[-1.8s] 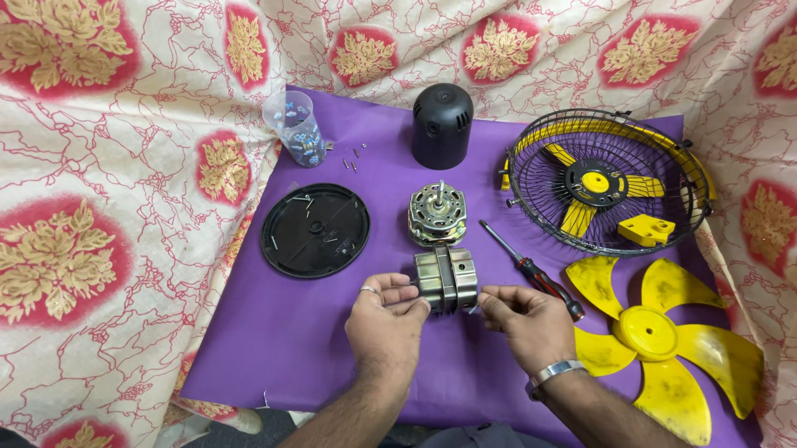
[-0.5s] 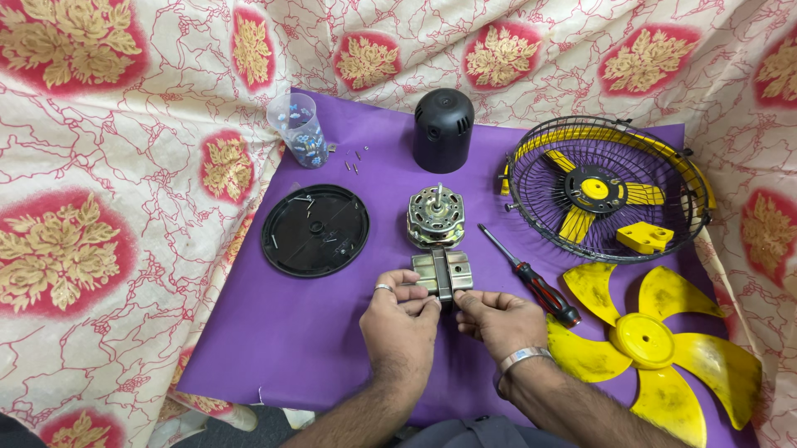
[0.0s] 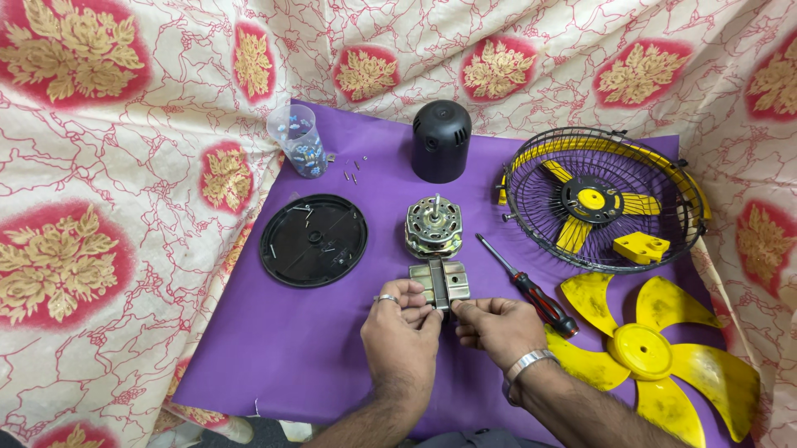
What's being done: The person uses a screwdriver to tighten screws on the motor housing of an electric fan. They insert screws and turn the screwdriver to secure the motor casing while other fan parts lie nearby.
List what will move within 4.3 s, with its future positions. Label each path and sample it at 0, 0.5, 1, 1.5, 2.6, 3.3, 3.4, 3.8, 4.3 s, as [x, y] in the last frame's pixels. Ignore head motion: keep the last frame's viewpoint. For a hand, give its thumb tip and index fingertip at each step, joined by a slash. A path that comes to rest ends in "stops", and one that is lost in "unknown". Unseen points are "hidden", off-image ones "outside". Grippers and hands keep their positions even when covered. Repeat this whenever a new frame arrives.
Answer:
screwdriver with black and red handle: [524, 284] [524, 284] [524, 284] [524, 284] [549, 311] [536, 359] [534, 362] [534, 358] [535, 354]
left hand: [436, 312]/[419, 289] [431, 313]/[418, 285] [440, 325]/[425, 285] [448, 318]/[418, 282] [454, 322]/[417, 280] [450, 318]/[415, 278] [450, 319]/[416, 280] [449, 322]/[419, 284] [442, 323]/[413, 280]
right hand: [458, 303]/[460, 314] [450, 328]/[454, 320] [466, 342]/[454, 321] [508, 314]/[503, 298] [561, 326]/[564, 349] [532, 383]/[552, 360] [531, 388]/[544, 358] [533, 382]/[550, 358] [540, 381]/[538, 342]

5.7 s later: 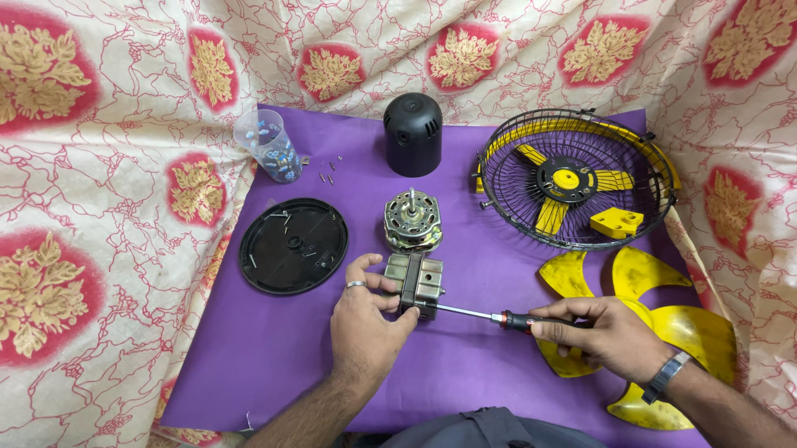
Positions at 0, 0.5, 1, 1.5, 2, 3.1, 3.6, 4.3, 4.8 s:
right hand: [542, 329]/[542, 325] [540, 326]/[535, 326] [537, 325]/[537, 328] [543, 326]/[540, 330] [541, 329]/[541, 331] [544, 331]/[560, 337] [535, 338]/[553, 335] [546, 317]/[550, 327] [541, 327]/[538, 326]

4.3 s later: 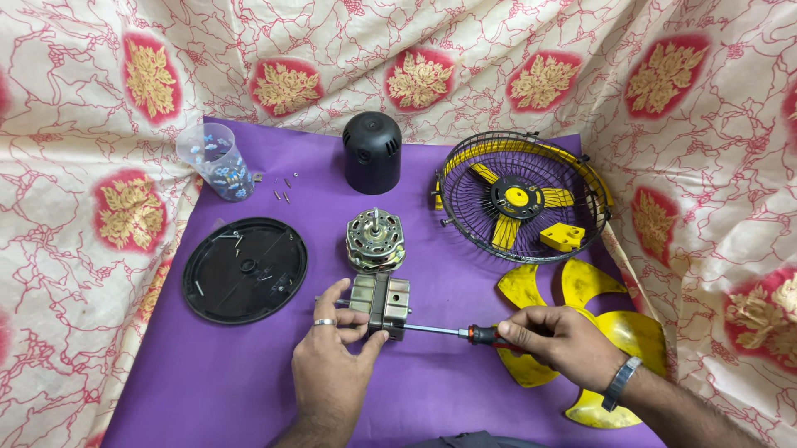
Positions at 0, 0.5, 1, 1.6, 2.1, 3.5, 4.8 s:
screwdriver with black and red handle: [474, 333] [470, 336] [469, 331] [466, 332] [461, 337] [466, 307] [465, 288]
left hand: [386, 335]/[344, 282] [381, 340]/[342, 283] [379, 342]/[347, 282] [360, 327]/[358, 285] [366, 333]/[367, 265] [358, 335]/[351, 281] [361, 336]/[350, 280]
right hand: [504, 335]/[509, 343] [500, 345]/[498, 343] [498, 347]/[510, 332] [503, 340]/[503, 328] [513, 328]/[512, 314] [500, 285]/[505, 292] [503, 263]/[525, 264]

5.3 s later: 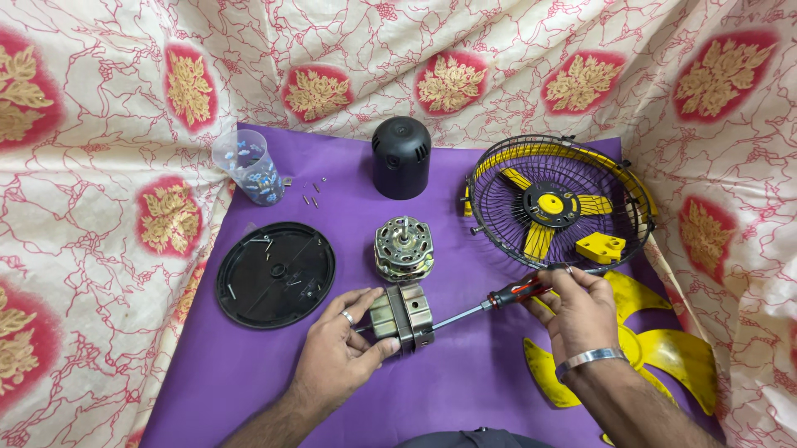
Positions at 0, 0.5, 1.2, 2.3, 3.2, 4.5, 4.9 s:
metal fan motor with dark central band: [401, 319] [402, 313] [401, 309] stops
right hand: [549, 265]/[563, 262] [542, 274]/[565, 262] [538, 274]/[558, 248] [543, 270]/[566, 262] [547, 268]/[566, 254] [551, 281]/[565, 273] [549, 283]/[572, 278]

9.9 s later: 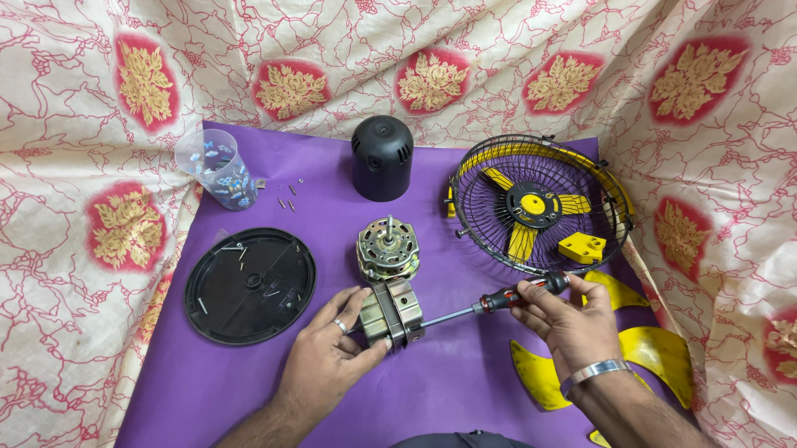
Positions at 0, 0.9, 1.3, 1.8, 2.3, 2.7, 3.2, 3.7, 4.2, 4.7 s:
right hand: [532, 286]/[558, 278] [531, 292]/[554, 287] [529, 291]/[552, 289] [532, 292]/[542, 289] [530, 293]/[549, 289] [536, 294]/[561, 288] [545, 296]/[564, 287] [533, 287]/[559, 284] [531, 282]/[551, 268] [538, 289]/[546, 277]

